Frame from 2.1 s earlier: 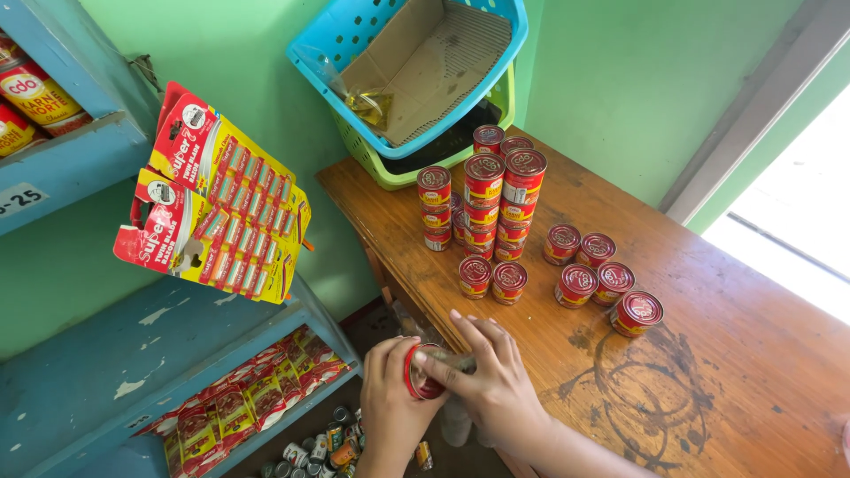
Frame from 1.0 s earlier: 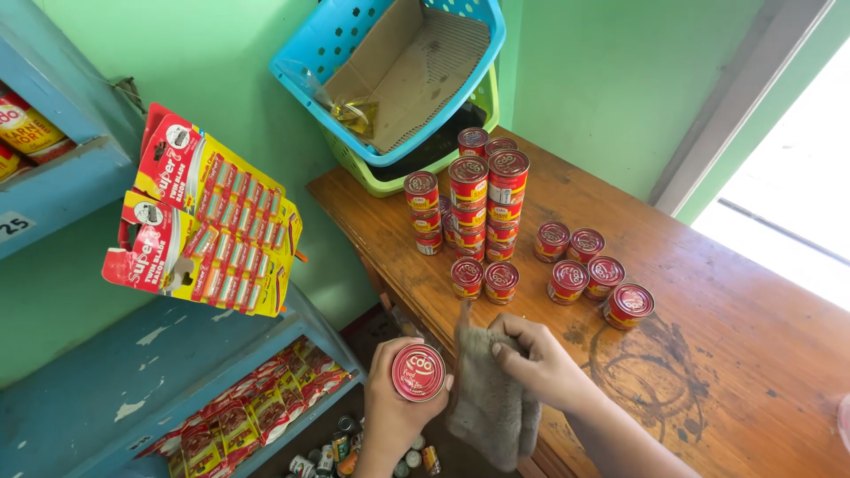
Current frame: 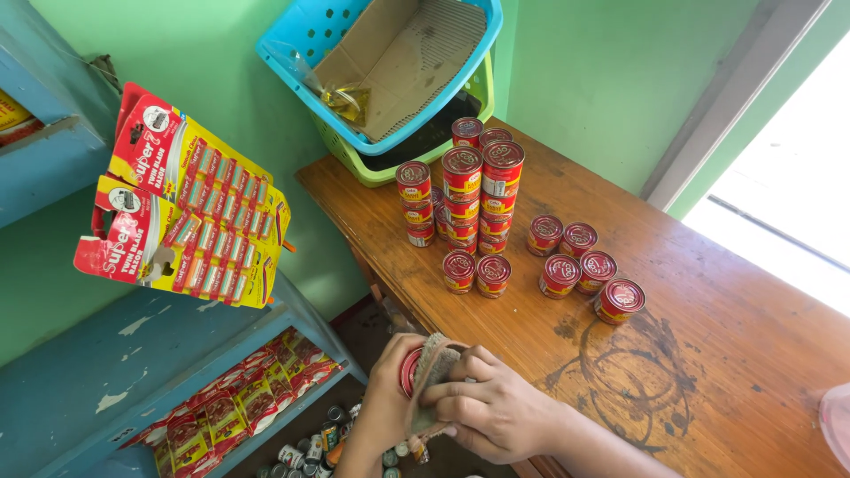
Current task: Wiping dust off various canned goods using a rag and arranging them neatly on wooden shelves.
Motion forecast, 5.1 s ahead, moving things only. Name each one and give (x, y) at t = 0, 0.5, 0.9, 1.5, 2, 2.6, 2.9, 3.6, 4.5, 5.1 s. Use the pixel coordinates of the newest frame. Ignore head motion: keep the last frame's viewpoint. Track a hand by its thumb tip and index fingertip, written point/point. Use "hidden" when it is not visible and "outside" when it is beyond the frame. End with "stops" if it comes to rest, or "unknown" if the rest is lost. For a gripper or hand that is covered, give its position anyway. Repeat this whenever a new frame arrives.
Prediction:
small red CDO can: (416, 372) (422, 362) (400, 363) (397, 356) (395, 356) (376, 376) (338, 403) (241, 471) outside outside
gray-brown rag: (433, 378) (437, 390) (426, 384) (415, 411) (458, 387) (376, 342) (298, 395) outside outside outside
left hand: (453, 411)/(435, 347) (451, 408)/(435, 346) (422, 382)/(396, 332) (418, 369)/(388, 328) (405, 356)/(405, 332) (351, 363)/(387, 342) (284, 401)/(324, 374) (118, 472)/(150, 460) outside/(227, 468) outside/(206, 453)
right hand: (444, 424)/(439, 414) (448, 405)/(436, 385) (440, 410)/(432, 391) (432, 411)/(420, 391) (472, 358)/(459, 344) (377, 391)/(367, 348) (302, 449)/(287, 407) outside/(236, 430) outside outside

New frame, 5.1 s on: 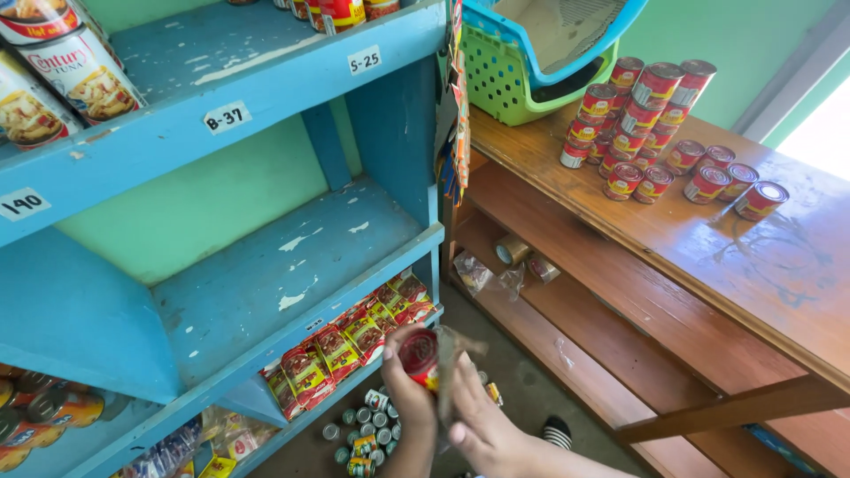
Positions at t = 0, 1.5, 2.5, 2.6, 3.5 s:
small red CDO can: (424, 360) (466, 368) (465, 369) (456, 368) (470, 399)
gray-brown rag: (449, 365) (489, 333) (495, 371) (488, 375) (505, 412)
left hand: (395, 352)/(430, 331) (419, 340)/(469, 333) (444, 352)/(465, 348) (429, 351)/(459, 342) (432, 364)/(478, 358)
right hand: (457, 420)/(440, 349) (494, 385)/(476, 330) (507, 372)/(485, 317) (486, 396)/(488, 325) (520, 363)/(505, 316)

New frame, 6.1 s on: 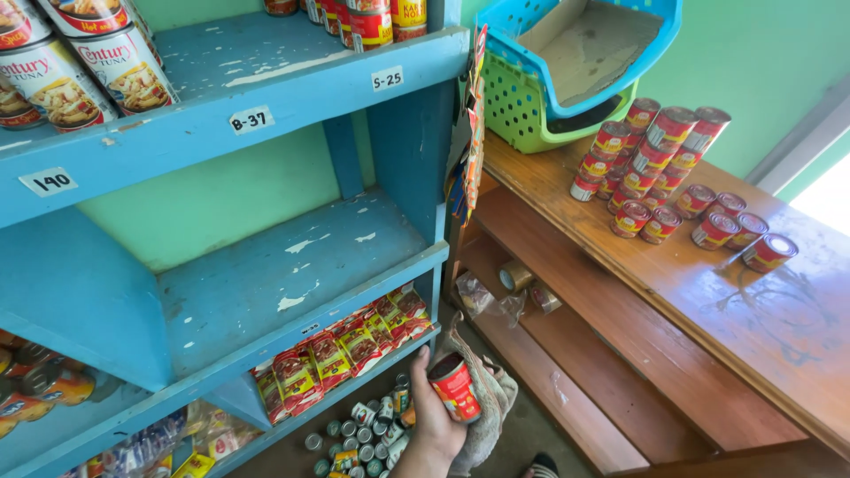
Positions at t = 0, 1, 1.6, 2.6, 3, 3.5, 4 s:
small red CDO can: (454, 388) (461, 388) (462, 370) (585, 330) (577, 333) (569, 342) (500, 367)
gray-brown rag: (486, 405) (484, 399) (480, 405) (597, 284) (627, 321) (577, 304) (532, 407)
left hand: (423, 351)/(469, 350) (439, 369)/(449, 352) (445, 353)/(451, 339) (563, 316)/(574, 310) (546, 321)/(569, 314) (567, 338)/(553, 323) (514, 377)/(496, 352)

